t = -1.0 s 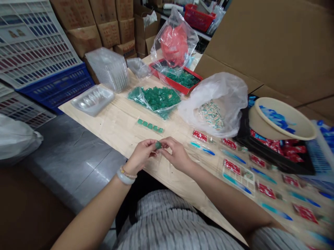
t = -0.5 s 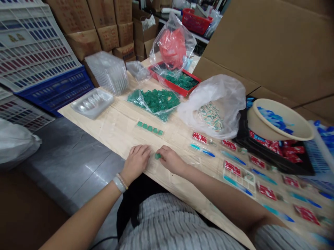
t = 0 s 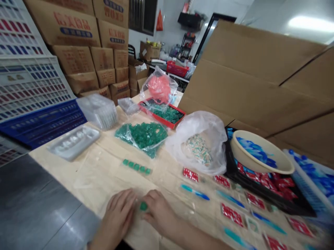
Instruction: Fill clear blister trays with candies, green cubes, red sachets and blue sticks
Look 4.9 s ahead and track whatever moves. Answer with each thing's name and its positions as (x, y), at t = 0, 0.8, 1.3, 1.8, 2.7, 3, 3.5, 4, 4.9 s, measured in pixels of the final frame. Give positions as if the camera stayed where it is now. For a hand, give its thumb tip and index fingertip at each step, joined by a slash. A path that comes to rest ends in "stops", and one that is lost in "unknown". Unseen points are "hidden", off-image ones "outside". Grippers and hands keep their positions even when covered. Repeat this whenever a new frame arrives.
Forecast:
clear bag of green cubes: (142, 135) (142, 135) (143, 134) (146, 136) (136, 132) stops
handful of green cubes: hidden hidden hidden hidden hidden hidden (153, 133) (149, 137) (140, 148)
left hand: (129, 210)/(141, 195) (163, 133)/(163, 127) (159, 124)/(160, 119) unknown
right hand: (144, 210)/(142, 203) (167, 129)/(166, 128) (168, 120)/(167, 121) (160, 127)/(157, 126) (158, 129)/(156, 127) (157, 133)/(154, 131) (157, 133)/(156, 132) (161, 130)/(162, 131) (144, 143)/(146, 143)

